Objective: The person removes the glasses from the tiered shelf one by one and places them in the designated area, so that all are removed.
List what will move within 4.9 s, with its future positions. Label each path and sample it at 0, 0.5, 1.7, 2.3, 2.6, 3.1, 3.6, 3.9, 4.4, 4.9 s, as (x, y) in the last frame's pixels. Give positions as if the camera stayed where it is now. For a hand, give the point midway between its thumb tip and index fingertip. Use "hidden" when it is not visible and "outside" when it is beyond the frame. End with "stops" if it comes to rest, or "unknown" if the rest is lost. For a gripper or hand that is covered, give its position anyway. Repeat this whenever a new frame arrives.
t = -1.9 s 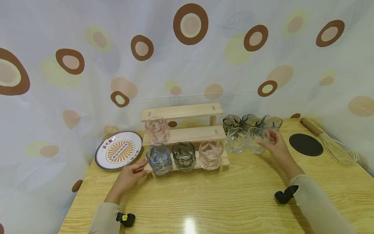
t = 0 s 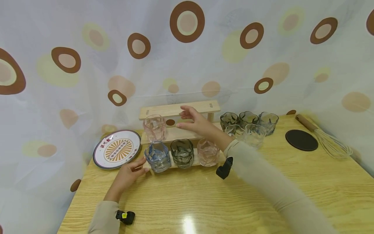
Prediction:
pink glass tumbler: (155, 128) (155, 128) (155, 128) (155, 128) (156, 128) (160, 120) (199, 111) (236, 110) (283, 121) (286, 136)
right hand: (184, 115) (165, 121) (160, 123) (162, 122) (162, 121) (168, 113) (205, 104) (240, 104) (286, 115) (288, 134)

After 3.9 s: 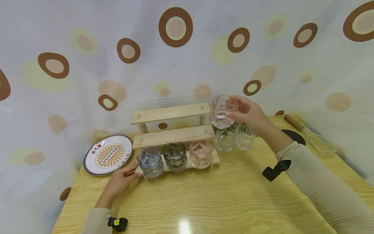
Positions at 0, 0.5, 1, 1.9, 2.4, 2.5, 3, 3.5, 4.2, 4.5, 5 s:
pink glass tumbler: (224, 112) (269, 121) (273, 135) (264, 138) stops
right hand: (230, 106) (274, 116) (277, 134) (270, 133) (271, 133) (271, 133) (281, 124) (249, 123) (212, 141) (206, 145) (205, 146)

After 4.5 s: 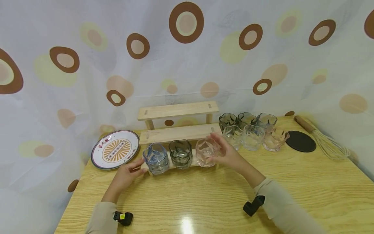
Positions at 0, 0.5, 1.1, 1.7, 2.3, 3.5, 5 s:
pink glass tumbler: (207, 152) (207, 152) (225, 150) (243, 151) (240, 154) stops
right hand: (213, 144) (211, 145) (232, 143) (247, 143) (243, 148) (249, 133) (187, 146)

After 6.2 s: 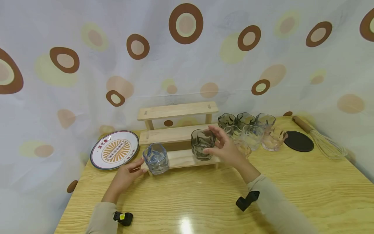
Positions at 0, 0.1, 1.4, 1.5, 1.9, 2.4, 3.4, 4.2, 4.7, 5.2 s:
dark green glass tumbler: (203, 144) (209, 142) (267, 152) (266, 152) (264, 154) stops
right hand: (210, 136) (216, 135) (271, 147) (270, 147) (267, 149) (267, 147) (247, 138) (177, 147) (162, 150) (161, 150)

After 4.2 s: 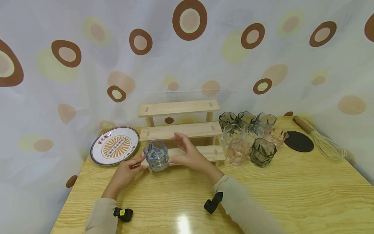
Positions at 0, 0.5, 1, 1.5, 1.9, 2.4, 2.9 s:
blue glass tumbler: (157, 155) (156, 155) (156, 155) (170, 150) (202, 136) (252, 124) (293, 133)
right hand: (177, 145) (163, 147) (162, 147) (175, 143) (207, 128) (259, 117) (299, 126)

